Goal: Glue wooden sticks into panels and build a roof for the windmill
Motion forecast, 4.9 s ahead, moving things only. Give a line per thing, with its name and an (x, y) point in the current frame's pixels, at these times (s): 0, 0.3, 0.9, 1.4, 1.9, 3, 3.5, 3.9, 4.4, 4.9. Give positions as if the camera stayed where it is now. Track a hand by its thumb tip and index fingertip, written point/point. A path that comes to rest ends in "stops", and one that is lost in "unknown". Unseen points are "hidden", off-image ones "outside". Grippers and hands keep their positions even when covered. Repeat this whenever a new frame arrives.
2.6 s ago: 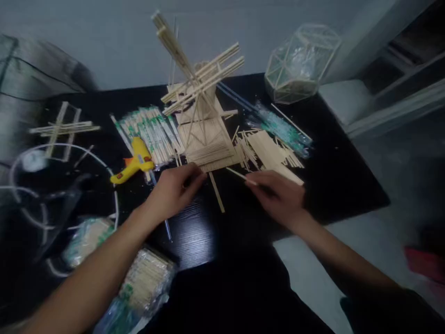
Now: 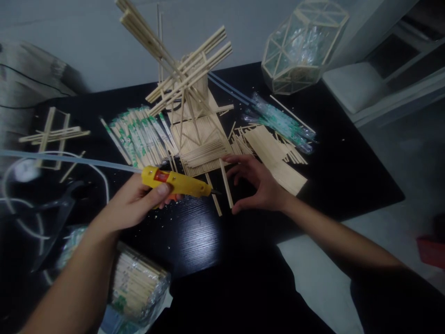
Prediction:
yellow hot glue gun: (174, 183) (182, 191) (183, 194) (182, 192) (180, 189) (177, 182) (175, 179) (173, 177) (171, 174) (169, 172)
short wooden stick: (226, 184) (225, 184) (224, 187) (223, 188) (223, 189) (223, 192) (223, 193) stops
left hand: (173, 186)/(177, 197) (181, 195)/(184, 203) (188, 204)/(194, 199) (188, 201)/(193, 198) (186, 199)/(192, 195) (182, 190)/(186, 189) (180, 185)/(182, 187) (179, 184)/(177, 187) (178, 179)/(177, 184) (175, 177)/(174, 181)
right hand: (231, 214)/(228, 163) (231, 216)/(227, 163) (230, 218)/(226, 164) (229, 220)/(225, 166) (229, 221)/(223, 167) (231, 226)/(224, 170) (231, 228)/(223, 171) (232, 229)/(223, 171) stops

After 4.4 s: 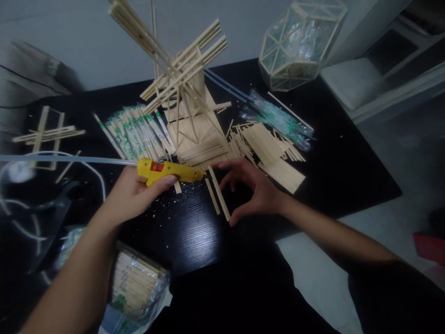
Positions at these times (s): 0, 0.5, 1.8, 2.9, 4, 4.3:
yellow hot glue gun: (168, 173) (165, 170) (131, 153) (133, 160) stops
left hand: (175, 178)/(174, 183) (172, 175)/(171, 180) (134, 170)/(121, 154) (216, 212)/(216, 180) (225, 213)/(219, 178) (223, 215)/(221, 180)
right hand: (230, 229)/(221, 170) (231, 230)/(221, 169) (229, 220)/(221, 175) (225, 217)/(217, 184) stops

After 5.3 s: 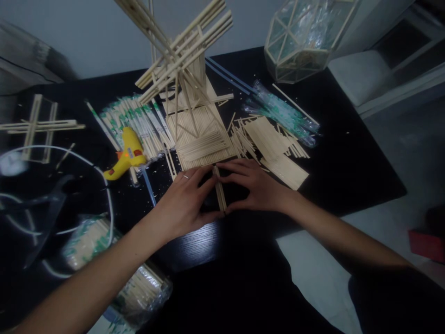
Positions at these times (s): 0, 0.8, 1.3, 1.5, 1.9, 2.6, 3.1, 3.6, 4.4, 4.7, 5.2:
left hand: (222, 211)/(222, 180) (226, 209)/(224, 181) (226, 209)/(224, 181) (226, 209)/(224, 181) (227, 209)/(222, 183) (227, 208)/(222, 183) (227, 209)/(221, 183) (227, 210)/(222, 182) (219, 203)/(220, 182) (218, 199)/(220, 183) (218, 198)/(220, 182)
right hand: (225, 211)/(218, 182) (225, 211)/(218, 185) (225, 211)/(217, 184) (225, 211)/(215, 181) (225, 210)/(216, 184) (225, 210)/(216, 183) (225, 210)/(216, 184) (224, 211)/(221, 185) (227, 201)/(221, 189) stops

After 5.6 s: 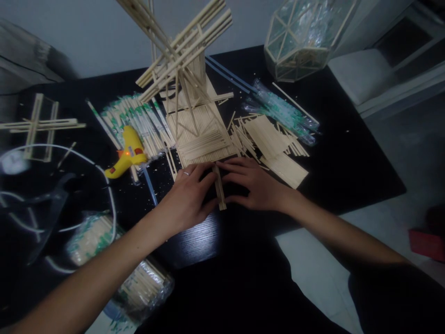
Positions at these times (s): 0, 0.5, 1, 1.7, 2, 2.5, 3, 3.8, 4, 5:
left hand: (217, 196)/(220, 180) (218, 196)/(221, 181) (219, 195)/(220, 180) (219, 195)/(220, 180) (219, 195)/(220, 179) (218, 196)/(220, 174) (218, 197)/(217, 176) (221, 206)/(220, 181) (221, 205)/(220, 181) (218, 208)/(222, 181)

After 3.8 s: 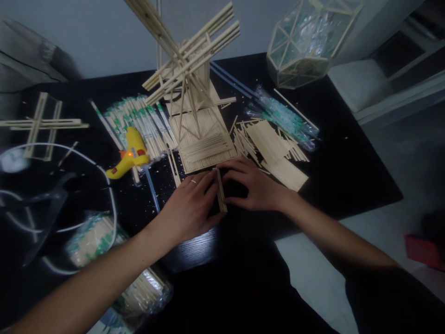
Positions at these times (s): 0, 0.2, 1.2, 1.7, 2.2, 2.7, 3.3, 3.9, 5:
short wooden stick: (222, 190) (223, 191) (222, 189) (223, 190) (222, 195) (219, 206) stops
short wooden stick: (220, 191) (220, 192) (219, 190) (220, 192) (219, 198) (215, 207) stops
wooden stick panel: (268, 139) (268, 139) (268, 139) (268, 139) (268, 139) (265, 141) (293, 109) (265, 119) (269, 122)
left hand: (222, 209)/(222, 184) (222, 208)/(222, 184) (219, 211)/(224, 184) (220, 209)/(222, 185) (220, 209)/(223, 186) (221, 215)/(219, 178) (222, 210)/(218, 180) (221, 208)/(219, 180) (169, 166)/(161, 155)
right hand: (225, 198)/(222, 188) (225, 199)/(222, 188) (224, 200)/(223, 189) (224, 199)/(223, 190) (223, 199)/(222, 189) (257, 159)/(267, 137) (297, 123)/(293, 117) (272, 138)/(259, 127) (251, 152)/(261, 140)

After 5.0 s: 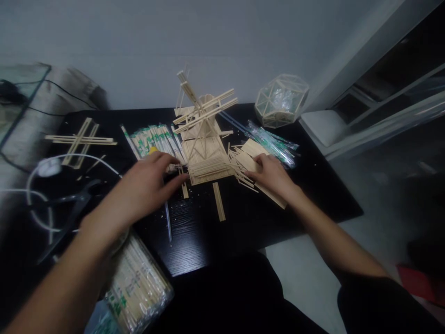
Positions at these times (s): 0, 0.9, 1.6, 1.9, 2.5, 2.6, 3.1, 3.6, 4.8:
yellow hot glue gun: (153, 151) hidden (178, 183) (179, 186) (179, 187) (179, 187) (179, 186) (177, 183) (168, 174)
wooden stick panel: (246, 163) (233, 165) (231, 171) (228, 174) (226, 175) (226, 176) (225, 178) (223, 183) (220, 191)
right hand: (245, 172)/(253, 162) (232, 171)/(233, 163) (226, 178)/(223, 171) (224, 181)/(220, 174) (223, 183)/(219, 176) (222, 183)/(219, 176) (221, 185)/(217, 178) (219, 191)/(214, 182) (219, 200)/(210, 189)

